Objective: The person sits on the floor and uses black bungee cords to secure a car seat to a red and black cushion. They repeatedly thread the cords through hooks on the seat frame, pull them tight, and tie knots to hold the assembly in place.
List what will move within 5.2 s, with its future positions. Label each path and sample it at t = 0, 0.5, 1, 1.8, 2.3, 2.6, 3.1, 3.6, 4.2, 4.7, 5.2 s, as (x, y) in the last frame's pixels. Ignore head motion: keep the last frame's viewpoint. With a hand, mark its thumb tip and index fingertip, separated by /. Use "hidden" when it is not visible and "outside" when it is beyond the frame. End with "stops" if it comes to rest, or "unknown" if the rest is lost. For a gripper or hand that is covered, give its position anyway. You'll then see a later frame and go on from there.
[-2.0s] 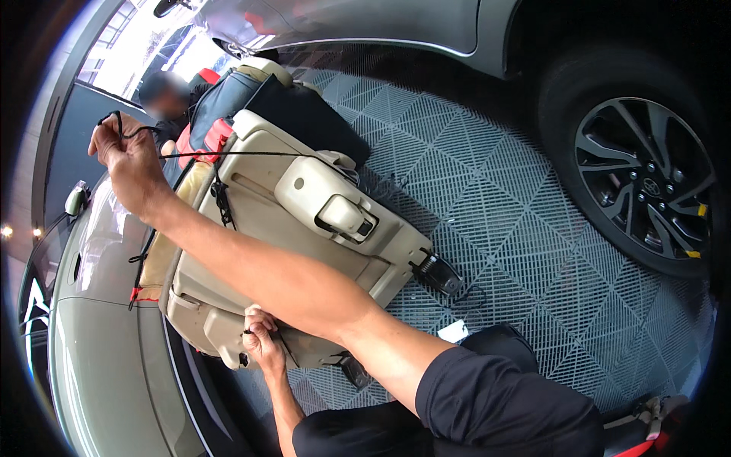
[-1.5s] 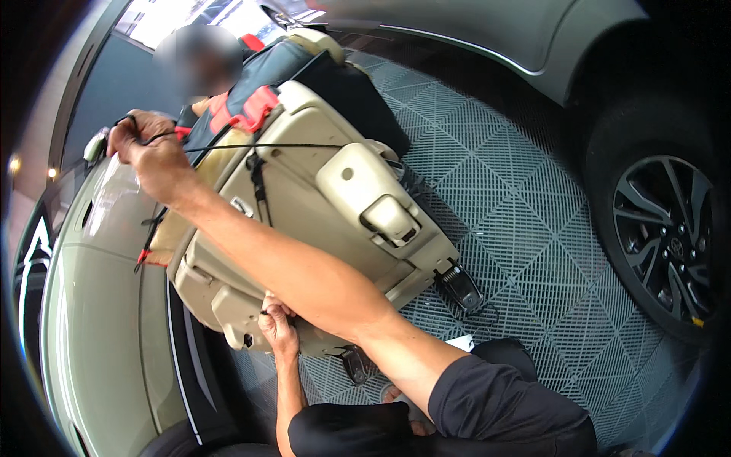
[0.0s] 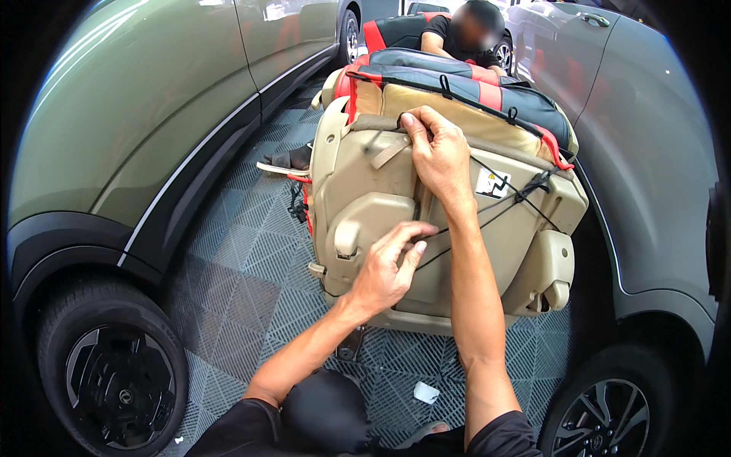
black bungee cord: (493, 174) (482, 179) (472, 175) (466, 171) (463, 173) (464, 174) (460, 171) (461, 173) (459, 173) (462, 179) (427, 169)
knotted black bungee cord: (508, 199) (502, 216) stops
left hand: (421, 244)/(431, 235) (345, 79)/(348, 47) (364, 94)/(354, 88) (361, 96)/(365, 93) (364, 100)/(360, 91) (355, 86)/(355, 78) (352, 96)/(346, 89) (357, 114)/(347, 108) (359, 117)/(363, 101) (345, 144)/(344, 141) (422, 256)/(424, 245)
right hand: (406, 116)/(405, 122) (390, 113)/(385, 116) (374, 109)/(375, 110) (371, 101)/(373, 103) (376, 106)/(377, 102) (381, 105)/(379, 100) (376, 109)/(378, 103) (365, 108)/(380, 98) (370, 108)/(387, 98) (364, 125)/(374, 124) (416, 206)/(404, 212)

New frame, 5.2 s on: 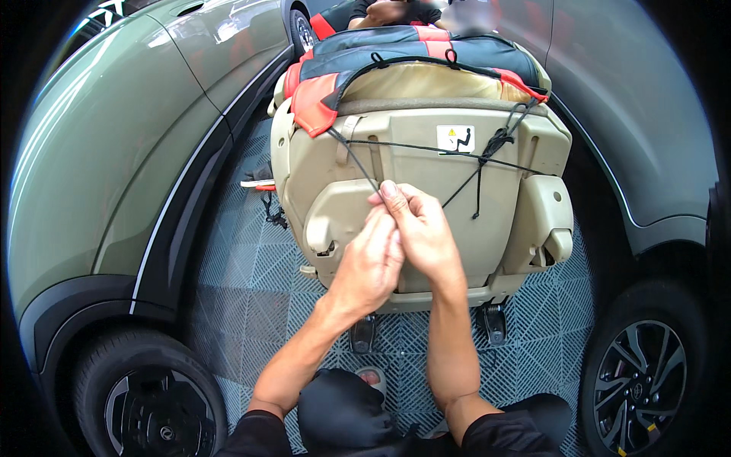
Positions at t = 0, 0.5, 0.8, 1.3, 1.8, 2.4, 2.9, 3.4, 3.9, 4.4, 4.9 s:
black bungee cord: (383, 144) (356, 124) (364, 135) (394, 135) (380, 135) (375, 131) (353, 135) (400, 141) (412, 140) (388, 112) (383, 128)
red and black seat cover: (405, 55) (405, 55) (395, 55) (408, 51) (408, 50) (403, 49) (405, 49) (400, 51) (401, 50) (386, 56) (385, 58)
left hand: (398, 235)/(398, 223) (342, 160)/(331, 137) (363, 147)/(342, 114) (350, 153)/(347, 116) (348, 138)/(350, 123) (351, 136)/(341, 130) (350, 137)/(350, 125) (343, 135)/(350, 128) (355, 132)/(354, 125) (356, 131)/(355, 129) (358, 128)/(358, 123)
right hand: (380, 185)/(372, 194) (385, 138)/(363, 150) (380, 174)/(367, 202) (395, 254)/(398, 286) (412, 253)/(409, 282) (250, 263)/(287, 265) (371, 116)/(376, 119) (359, 164)/(351, 170) (368, 134)/(373, 128) (375, 135)/(377, 123) (373, 137)/(377, 109)

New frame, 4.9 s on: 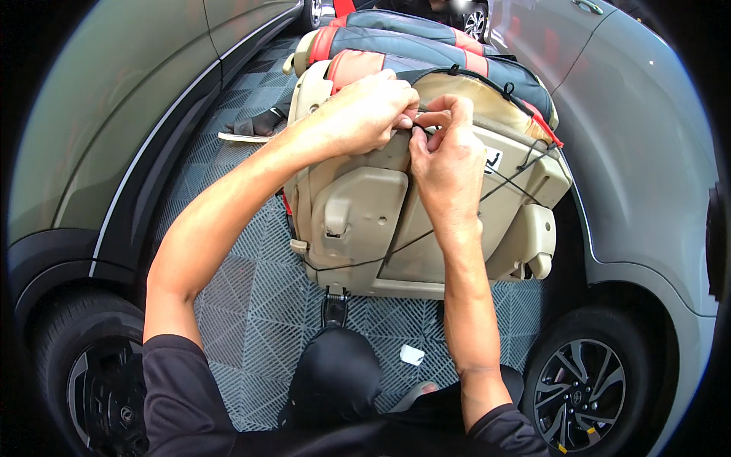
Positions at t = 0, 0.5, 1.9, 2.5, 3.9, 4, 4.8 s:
black bungee cord: (423, 127) (421, 127) (470, 159) (445, 145) (447, 139) stops
knotted black bungee cord: (491, 192) (491, 192) (491, 192) (455, 227) (497, 216) (497, 216) (497, 196)
red and black seat cover: (445, 62) (443, 60) (474, 66) (474, 66) (473, 69) (472, 68) (469, 61)
left hand: (399, 119)/(401, 114) (399, 117)/(402, 111) (376, 121)/(378, 113) (384, 116)/(382, 105) (402, 135)/(390, 106) (399, 136)/(388, 104) (403, 85)/(377, 44)
right hand: (417, 133)/(431, 110) (412, 134)/(421, 122) (397, 130)/(400, 121) (565, 125)/(551, 124) (586, 236)/(555, 230) (587, 237)/(556, 232) (527, 254)/(505, 256)

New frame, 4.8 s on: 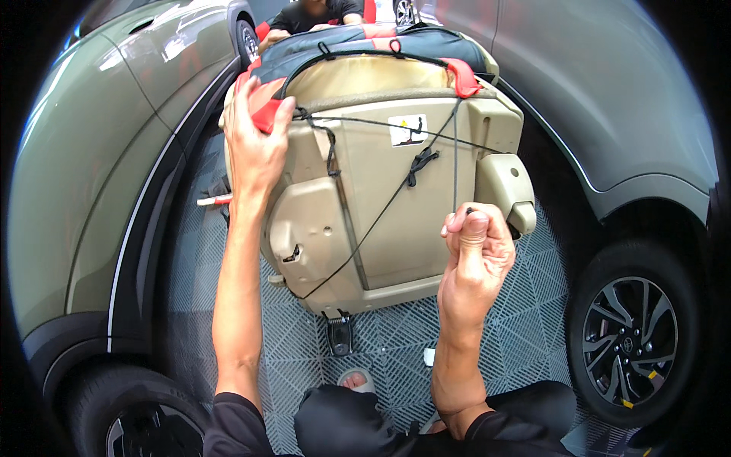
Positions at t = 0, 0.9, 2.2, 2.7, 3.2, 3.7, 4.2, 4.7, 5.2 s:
knotted black bungee cord: (420, 161) (420, 160) (409, 201) (430, 245) stops
red and black seat cover: (354, 46) (346, 45) (363, 44) (250, 102) (239, 86) (395, 13) (399, 10) (397, 12) (264, 107)
left hand: (293, 98)/(260, 74) (411, 69)/(408, 59) (416, 66)/(409, 62) (412, 58)/(409, 56) (380, 43)/(371, 33) (365, 28)/(353, 24) (359, 26)/(345, 22) (362, 30)/(349, 25) (391, 73)/(385, 59)
right hand: (473, 209)/(451, 222) (534, 215)/(502, 219) (486, 72)/(482, 74) (523, 139)/(517, 126) (389, 306)/(404, 292) (382, 297)/(383, 290) (370, 299)/(367, 299) (384, 302)/(380, 294) (454, 335)/(454, 341)

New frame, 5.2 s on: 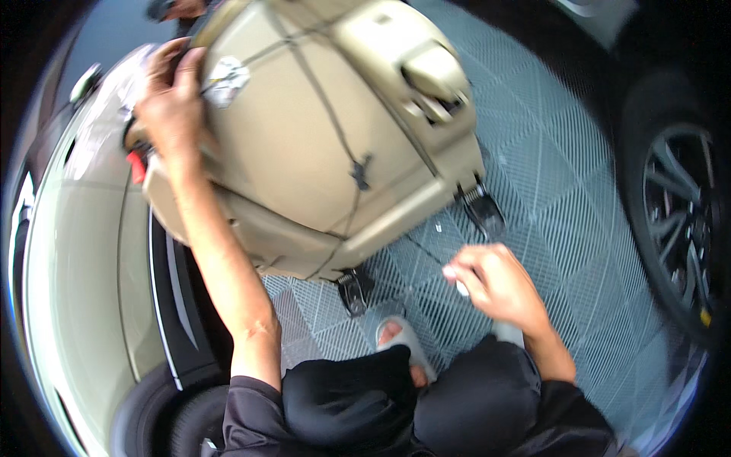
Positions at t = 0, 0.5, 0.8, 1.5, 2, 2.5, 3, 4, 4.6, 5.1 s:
black bungee cord: (428, 254) (344, 245) (333, 177) (292, 158) (292, 127) (305, 179) (261, 98) (254, 91) (255, 97) (277, 149)
red and black seat cover: (137, 163) (167, 82) (189, 61) (218, 92) (209, 71) stops
left hand: (195, 46)/(184, 41) (209, 42)/(204, 50) (234, 58)/(224, 66) (247, 59)/(229, 51) (260, 65)/(243, 70) (253, 91)/(244, 81) (246, 100)/(241, 85) (249, 119)/(246, 88) (240, 100)/(229, 85) (242, 94)/(231, 92)
right hand: (449, 270)/(457, 275) (351, 145)/(379, 192) (282, 108)/(278, 115) (294, 164)/(308, 173) (276, 89)/(292, 98) (272, 82)/(275, 82) (266, 85)/(268, 84) (258, 92)/(256, 87) (255, 87)/(253, 84) (256, 91)/(258, 90)

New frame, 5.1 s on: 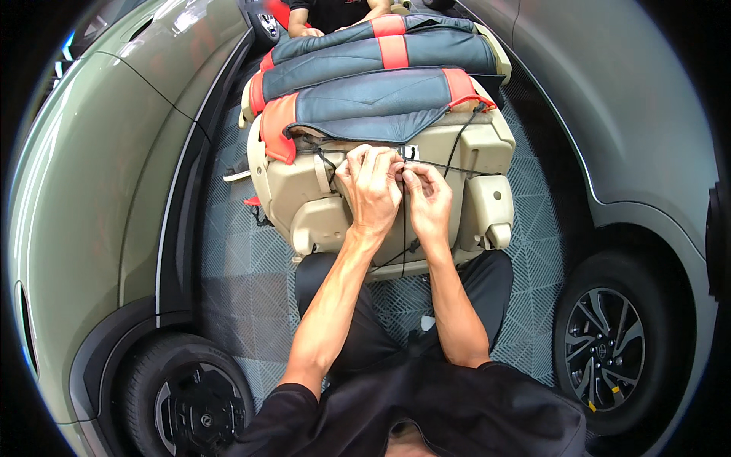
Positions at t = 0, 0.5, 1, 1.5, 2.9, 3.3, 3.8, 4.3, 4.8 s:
black bungee cord: (404, 217) (400, 240) (401, 252) (403, 246) (403, 219) (401, 238) (405, 245) (401, 174) (398, 170)
left hand: (399, 164)/(396, 160) (398, 164)/(398, 161) (400, 169)/(405, 166) (397, 160)/(403, 161) (388, 175)/(386, 172) (398, 167)/(389, 166) stops
right hand: (408, 170)/(407, 168) (404, 213)/(402, 215) (409, 201)/(403, 202) (405, 219)/(400, 223) (403, 182)/(402, 187) (401, 191)/(401, 189) (403, 187)/(406, 185) (401, 179)/(406, 172) (400, 179)/(405, 172)

